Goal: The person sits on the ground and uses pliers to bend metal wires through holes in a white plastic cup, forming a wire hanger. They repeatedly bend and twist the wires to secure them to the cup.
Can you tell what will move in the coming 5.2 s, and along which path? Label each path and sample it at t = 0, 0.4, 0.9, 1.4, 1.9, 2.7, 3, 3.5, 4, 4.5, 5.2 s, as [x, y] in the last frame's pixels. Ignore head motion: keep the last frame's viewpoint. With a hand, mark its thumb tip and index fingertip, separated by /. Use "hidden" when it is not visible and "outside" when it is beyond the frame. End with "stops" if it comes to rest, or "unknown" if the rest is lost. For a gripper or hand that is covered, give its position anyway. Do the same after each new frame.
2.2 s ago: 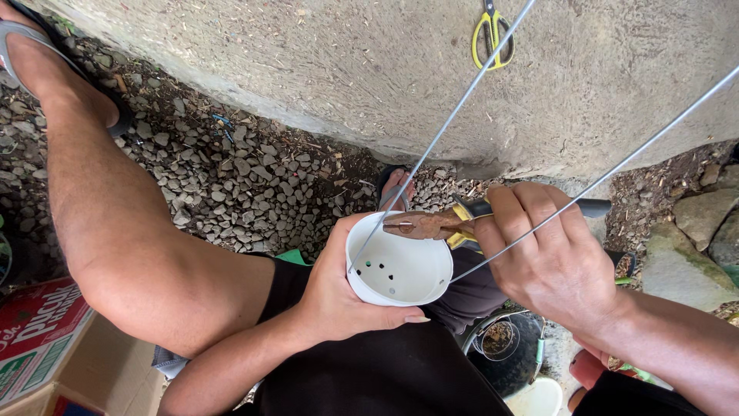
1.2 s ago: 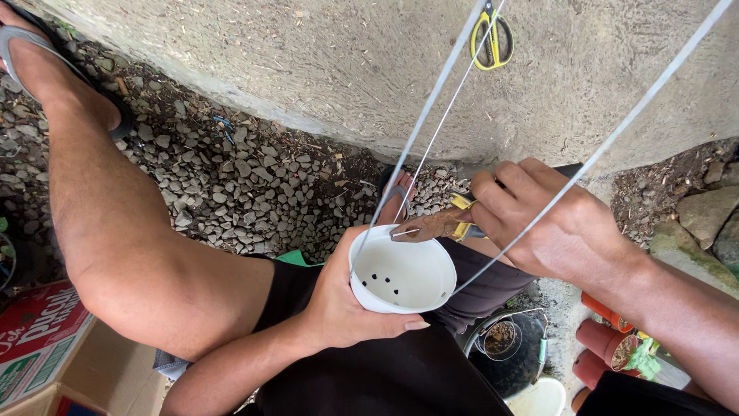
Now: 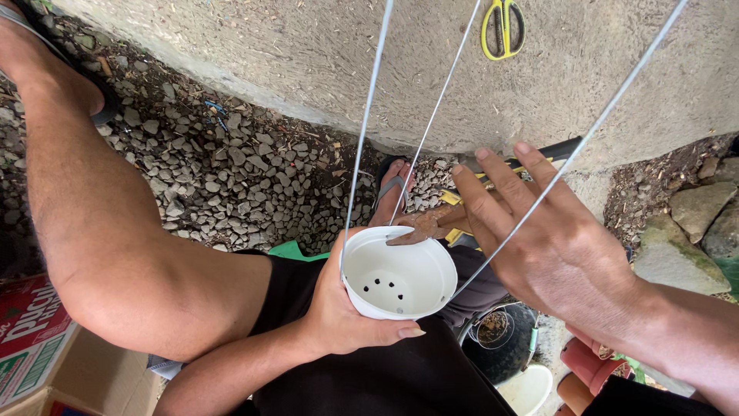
white plastic pot with hanger wires: [400, 274] [401, 277] [403, 279] [403, 279] [408, 287] [404, 280] [407, 281] [410, 291] [407, 281] [406, 277] [392, 273]
rusty pliers with yellow and black handles: [454, 218] [454, 222] [456, 223] [455, 224] [462, 228] [458, 229] [459, 230] [461, 228] [461, 220] [458, 217] [466, 174]
long metal wire: [572, 158] [595, 159] [576, 156] [576, 158] [605, 222] [598, 160] [608, 162] [635, 210] [607, 192] [613, 185] [604, 154]
left hand: [412, 335]/[387, 237] [417, 336]/[397, 238] [414, 336]/[393, 241] [414, 339]/[397, 244] [422, 353]/[398, 247] [417, 332]/[400, 245] [418, 332]/[403, 247] [418, 352]/[400, 254] [426, 344]/[391, 240] [424, 336]/[387, 237] [395, 341]/[380, 222]
right hand: [499, 235]/[474, 210] [491, 238]/[489, 200] [493, 241]/[476, 202] [473, 232]/[471, 197] [477, 243]/[475, 215] [470, 236]/[487, 208] [470, 237]/[490, 210] [485, 227]/[486, 216] [482, 237]/[492, 196] [479, 232]/[478, 200] [462, 209]/[468, 177]

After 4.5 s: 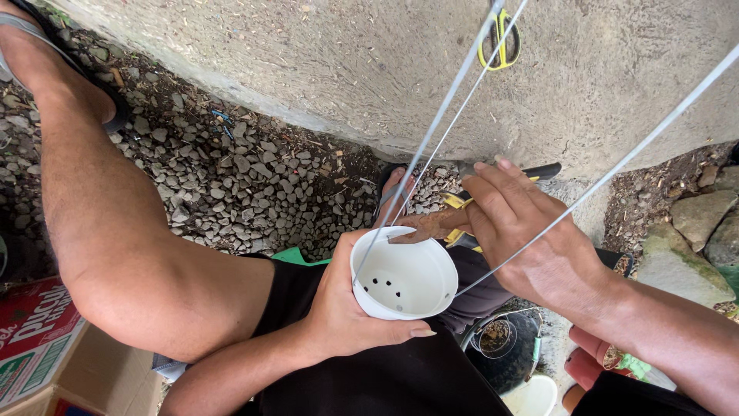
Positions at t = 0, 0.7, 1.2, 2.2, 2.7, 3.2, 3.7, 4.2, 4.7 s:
white plastic pot with hanger wires: [404, 274] [390, 270] [383, 354] [427, 253] [371, 224] [348, 209] [361, 148] [378, 127] [369, 125]
rusty pliers with yellow and black handles: [456, 221] [463, 178] [417, 53] [424, 59] stops
long metal wire: [600, 183] [590, 153] [503, 126] [567, 115] [465, 129] [384, 100] [406, 58] [406, 39] [374, 31]
left hand: [421, 331]/[385, 236] [393, 335]/[379, 221] outside/[431, 294] [462, 296]/[390, 163] [397, 250]/[330, 166] [357, 202]/[333, 164] [374, 119]/[352, 97] [357, 118]/[299, 84] [373, 64]/[373, 59]
right hand: [475, 230]/[473, 200] [458, 210]/[464, 179] [423, 78]/[456, 59] [497, 261]/[492, 254] [454, 216]/[446, 211] [382, 176]/[378, 180] [393, 90]/[385, 99] [385, 72]/[382, 81] [399, 85]/[391, 79]

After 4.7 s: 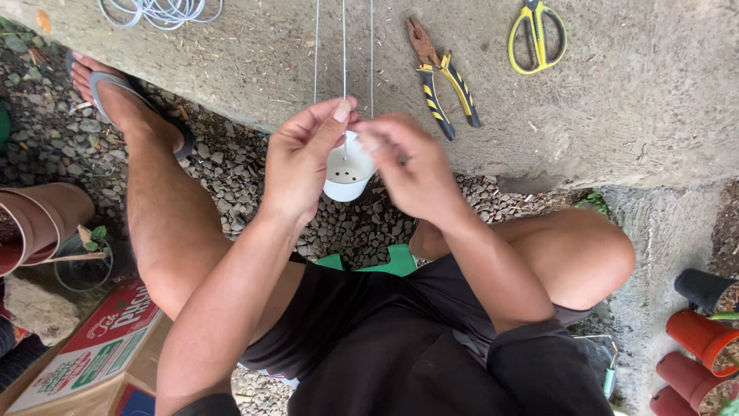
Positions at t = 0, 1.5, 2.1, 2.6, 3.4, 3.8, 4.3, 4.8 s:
white plastic pot with hanger wires: [348, 170] [328, 114] stops
rusty pliers with yellow and black handles: [439, 73] [413, 197] [423, 195] [423, 198] [412, 196] [403, 189] [401, 186] [406, 192]
long metal wire: [344, 79] [355, 83] [366, 82] [371, 88] [362, 91] [359, 84] [361, 83] [368, 84]
left hand: [342, 113]/[351, 103] [341, 142]/[345, 119] [350, 141]/[358, 125] [350, 148]/[363, 135] [342, 154]/[353, 139] [337, 150]/[350, 136] [338, 144]/[350, 132] [341, 144]/[351, 134]
right hand: [367, 132]/[363, 125] [419, 191]/[424, 206] [430, 181]/[434, 193] [430, 187]/[437, 198] [419, 191]/[424, 197] [411, 188]/[393, 191] [403, 191]/[385, 188] [407, 196]/[398, 193]

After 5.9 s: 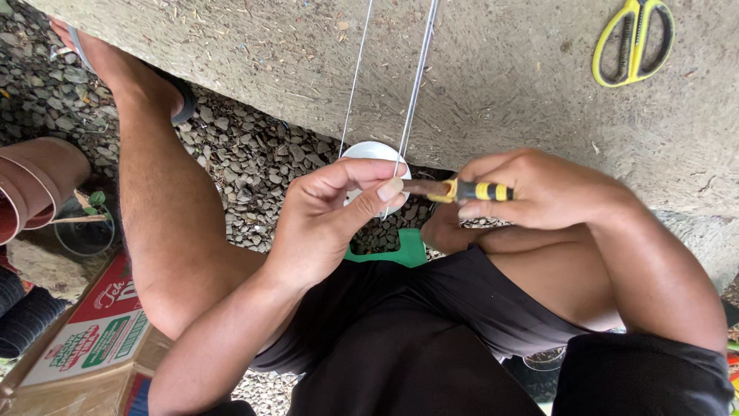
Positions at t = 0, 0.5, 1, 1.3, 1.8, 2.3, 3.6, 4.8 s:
white plastic pot with hanger wires: [374, 168] [378, 170] [384, 200] [371, 195] [395, 241] [391, 236] [399, 233] [400, 230]
rusty pliers with yellow and black handles: [453, 191] [498, 87] [494, 119] stops
long metal wire: [412, 110] [425, 115] [438, 131] [441, 141] [442, 158] [439, 157] [420, 153] [424, 160]
left hand: [389, 191]/[398, 173] [398, 205]/[411, 171] [403, 246]/[394, 194] [373, 230]/[385, 217] [400, 244]/[402, 228] [399, 232]/[386, 218] [418, 251]/[393, 235] [419, 245]/[412, 230]
right hand: [464, 217]/[461, 211] [492, 123]/[533, 94] [420, 187]/[412, 173] [421, 203]/[416, 182] [426, 231]/[423, 216] [425, 226]/[422, 212] [406, 237]/[418, 232] [412, 230]/[425, 223]

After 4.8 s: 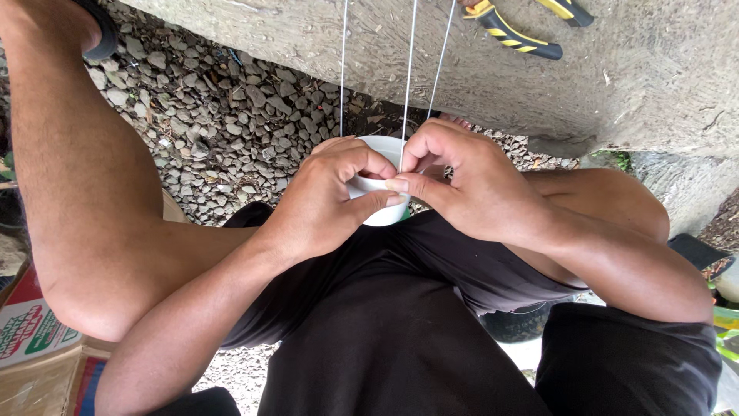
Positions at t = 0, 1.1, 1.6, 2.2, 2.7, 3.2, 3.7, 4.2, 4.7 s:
white plastic pot with hanger wires: [379, 183] [380, 183] [379, 182] [379, 181] [395, 175] [404, 175] [400, 172] [405, 164] [401, 161]
long metal wire: [408, 90] [394, 91] [395, 91] [404, 87] [423, 102] [435, 110] [433, 105] stops
left hand: [402, 201]/[394, 183] [406, 203]/[393, 190] [403, 202]/[396, 192] [392, 206]/[397, 187] [404, 197]/[412, 178] [411, 192]/[424, 171] [410, 190]/[419, 173] [414, 180]/[424, 166] [409, 180]/[419, 167]
right hand: [394, 183]/[409, 174] [390, 186]/[402, 176] [387, 187]/[397, 174] [389, 186]/[401, 177] [407, 191]/[424, 181] [430, 189]/[436, 184] [418, 185]/[432, 167] [424, 175]/[435, 173] [421, 175]/[428, 175]

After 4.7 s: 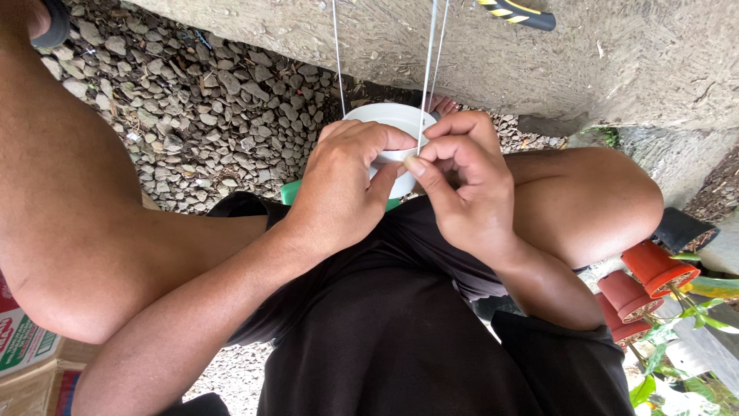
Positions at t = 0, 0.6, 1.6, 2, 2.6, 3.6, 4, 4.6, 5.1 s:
white plastic pot with hanger wires: [390, 146] [384, 151] [382, 153] [383, 155] [388, 194] [381, 288] [348, 322] [332, 347] [373, 343]
long metal wire: [426, 79] [435, 80] [417, 80] [417, 79] [386, 88] outside [61, 165] hidden [165, 175]
left hand: [400, 166]/[410, 151] [399, 169]/[409, 149] [389, 169]/[405, 156] [393, 173]/[405, 160] [398, 222]/[390, 196] [427, 385]/[312, 202] [399, 379]/[319, 263] [375, 401]/[321, 281] [408, 386]/[347, 302]
right hand: [413, 159]/[421, 159] [419, 162]/[424, 158] [412, 169]/[411, 141] [412, 164]/[409, 143] [435, 185]/[408, 118] [353, 293]/[493, 318] [330, 336]/[474, 385] [483, 340]/[462, 283] [329, 337]/[320, 315]

